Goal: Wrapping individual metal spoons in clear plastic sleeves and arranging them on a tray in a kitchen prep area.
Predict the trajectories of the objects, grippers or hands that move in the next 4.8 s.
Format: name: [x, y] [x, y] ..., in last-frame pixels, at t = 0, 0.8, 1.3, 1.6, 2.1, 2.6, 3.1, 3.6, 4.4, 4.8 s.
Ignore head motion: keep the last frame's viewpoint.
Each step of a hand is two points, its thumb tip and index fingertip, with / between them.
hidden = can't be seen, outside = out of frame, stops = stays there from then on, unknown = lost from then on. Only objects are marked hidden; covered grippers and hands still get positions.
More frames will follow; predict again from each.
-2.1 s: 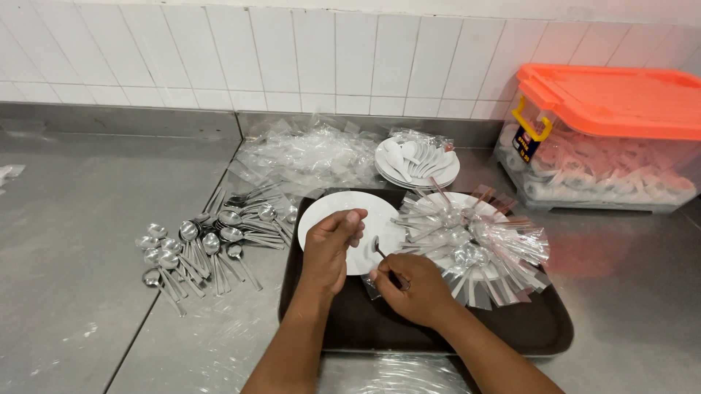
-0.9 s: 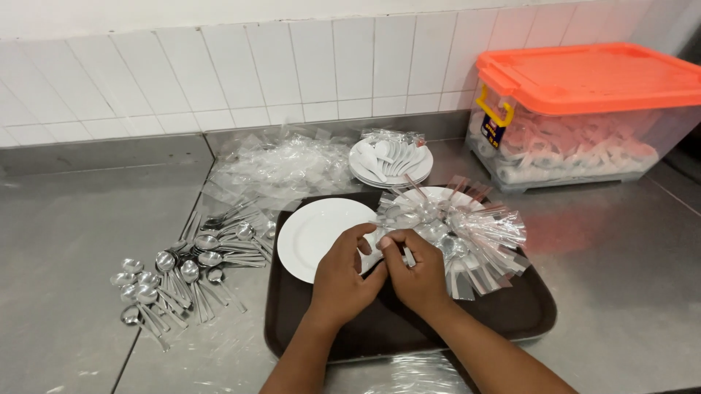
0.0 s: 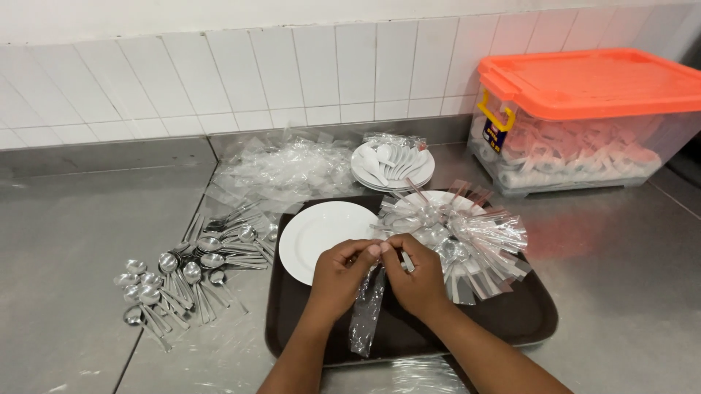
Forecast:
small metal spoon: [406, 260] [418, 219] [401, 233] [411, 229] [414, 232] [407, 226] [409, 232] [398, 249] [381, 276] [362, 261]
clear plastic sleeve: [368, 300] [361, 307] [370, 310] [368, 307] [360, 300] [361, 300] [359, 307] [358, 311] [365, 302] [357, 282]
left hand: [381, 244]/[383, 241] [364, 242]/[367, 248] [381, 262]/[382, 262] [373, 250]/[372, 254] [359, 242]/[357, 241] [360, 243]/[361, 238] [371, 248]/[374, 242] [386, 258]/[390, 252] [390, 252]/[394, 242] [362, 242]/[365, 225]
right hand: [384, 242]/[380, 251] [410, 233]/[442, 190] [386, 245]/[382, 230] [421, 223]/[408, 218] [419, 223]/[416, 226] [423, 223]/[426, 217] [435, 216]/[426, 217] [413, 221]/[399, 221] [397, 240]/[390, 203] [376, 256]/[376, 232]

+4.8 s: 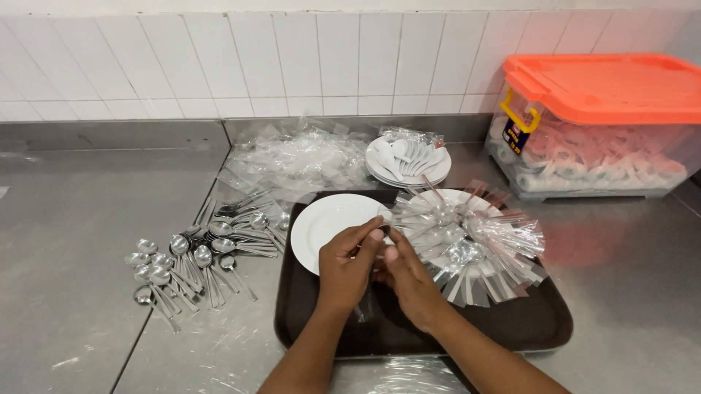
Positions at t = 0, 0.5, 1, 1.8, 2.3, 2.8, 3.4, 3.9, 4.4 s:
small metal spoon: [376, 254] [361, 261] [359, 262] [357, 270] [359, 285] [354, 284] [356, 269] [352, 268] [353, 263]
clear plastic sleeve: [369, 275] [361, 271] [361, 275] [358, 276] [358, 278] [353, 276] [356, 269] [352, 268] [353, 263]
left hand: [379, 235]/[382, 218] [363, 228]/[365, 218] [353, 226]/[356, 216] [351, 223]/[352, 222] [341, 218]/[348, 220] [340, 217]/[343, 214] [351, 219]/[353, 224] [345, 220]/[345, 219] [351, 224]/[352, 215]
right hand: [390, 250]/[390, 226] [357, 283]/[354, 283] [354, 289]/[351, 279] [355, 291]/[349, 277] [352, 299]/[349, 286] [351, 302]/[350, 287] [356, 287]/[356, 290] [351, 293]/[358, 301] [355, 293]/[358, 296]

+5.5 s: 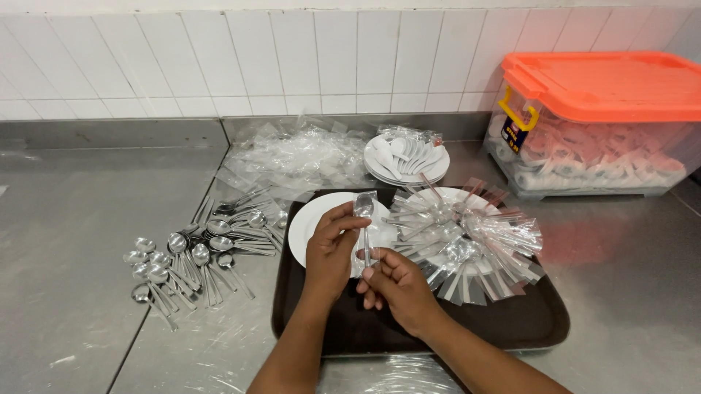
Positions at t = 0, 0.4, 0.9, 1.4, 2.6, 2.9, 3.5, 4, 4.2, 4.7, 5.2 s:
small metal spoon: [366, 238] [367, 238] [368, 235] [368, 234] [388, 242] [384, 240] [382, 242] [381, 253] [383, 251] [383, 251] [373, 255]
clear plastic sleeve: [366, 238] [367, 238] [368, 235] [368, 234] [385, 244] [383, 241] [382, 243] [381, 254] [383, 252] [383, 252] [373, 257]
left hand: [354, 231]/[368, 222] [353, 234]/[366, 222] [350, 238]/[371, 221] [366, 232]/[371, 218] [386, 252]/[385, 235] [386, 251]/[383, 231] [379, 243]/[378, 245] [382, 245]/[377, 250] [381, 242]/[377, 247] [381, 243]/[376, 243] [368, 233]/[364, 242]
right hand: [367, 271]/[359, 257] [368, 270]/[362, 260] [368, 269]/[364, 261] [367, 270]/[365, 257] [393, 242]/[386, 253] [392, 244]/[383, 239] [391, 244]/[382, 245] [388, 245]/[387, 259] [395, 242]/[390, 256] [388, 245]/[389, 262] [374, 260]/[388, 277]

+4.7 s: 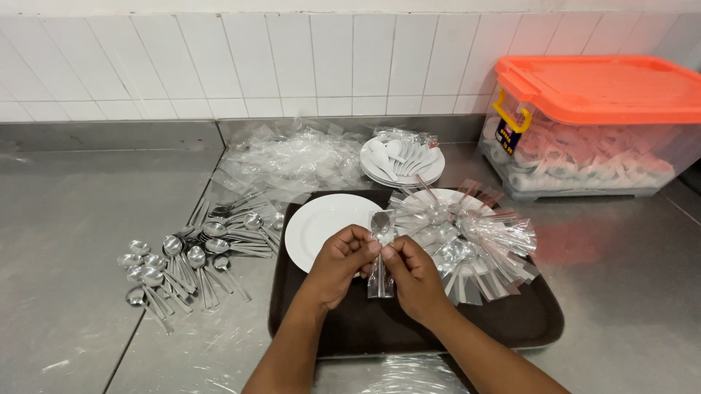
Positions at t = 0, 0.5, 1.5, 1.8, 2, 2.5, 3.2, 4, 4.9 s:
small metal spoon: [381, 253] [372, 256] [343, 268] [350, 268] [355, 260] [355, 255] [348, 262] [363, 268] [464, 184]
clear plastic sleeve: [381, 254] [372, 259] [343, 268] [350, 268] [355, 260] [355, 255] [348, 262] [363, 268] [464, 184]
left hand: [380, 244]/[374, 244] [366, 235]/[362, 243] [348, 226]/[344, 232] [344, 216]/[349, 222] [343, 226]/[346, 213] [351, 224]/[347, 226] [344, 224]/[341, 220] [347, 224]/[355, 218] [380, 243]/[371, 242]
right hand: [386, 247]/[387, 264] [373, 262]/[386, 279] [348, 292]/[368, 310] [354, 284]/[360, 304] [355, 278]/[359, 298] [352, 281]/[363, 300] [351, 285]/[360, 304] [353, 279]/[352, 291] [468, 190]/[454, 195]

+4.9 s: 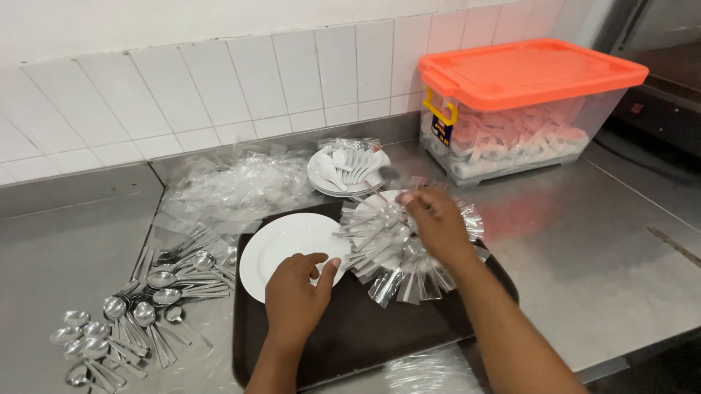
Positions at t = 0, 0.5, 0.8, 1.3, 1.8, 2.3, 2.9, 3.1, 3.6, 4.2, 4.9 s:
small metal spoon: [403, 188] [456, 198] [451, 207] hidden hidden hidden hidden hidden hidden hidden hidden
clear plastic sleeve: [403, 188] [456, 198] [451, 207] hidden hidden hidden hidden hidden hidden hidden hidden
left hand: [334, 262]/[327, 261] [338, 266]/[331, 265] [335, 258]/[332, 262] [335, 261]/[329, 260] [342, 261]/[317, 251] [345, 264]/[320, 252] [398, 314]/[392, 278] [384, 299]/[392, 285] [397, 296]/[399, 278] [406, 295]/[396, 258] [375, 275]/[362, 260]
right hand: [407, 194]/[397, 200] [460, 207]/[448, 190] [454, 209]/[438, 202] [458, 212]/[439, 209] [414, 219]/[417, 198] [407, 239]/[414, 210] [400, 247]/[392, 222] [401, 241]/[397, 216] [408, 230]/[405, 208] [402, 250]/[396, 218] [397, 248]/[398, 215]

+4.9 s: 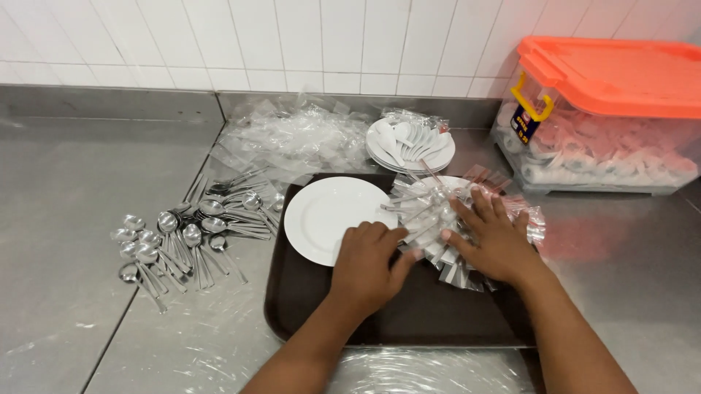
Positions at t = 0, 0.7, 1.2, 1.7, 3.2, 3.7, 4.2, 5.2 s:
clear plastic sleeve: hidden hidden [385, 216] [399, 239] [371, 237] [396, 221] [406, 234] [402, 299]
left hand: [419, 254]/[407, 235] [264, 193]/[262, 196] [366, 209]/[364, 204] [389, 226]/[398, 222] [350, 199]/[351, 219] [349, 210]/[347, 218] [354, 237]/[357, 233] [409, 255]/[415, 248]
right hand: [444, 233]/[452, 201] [436, 232]/[445, 206] [435, 232]/[431, 219] [405, 235]/[399, 241] [387, 265]/[420, 279] [422, 236]/[443, 198] [432, 228]/[432, 216] [410, 272]/[407, 215]

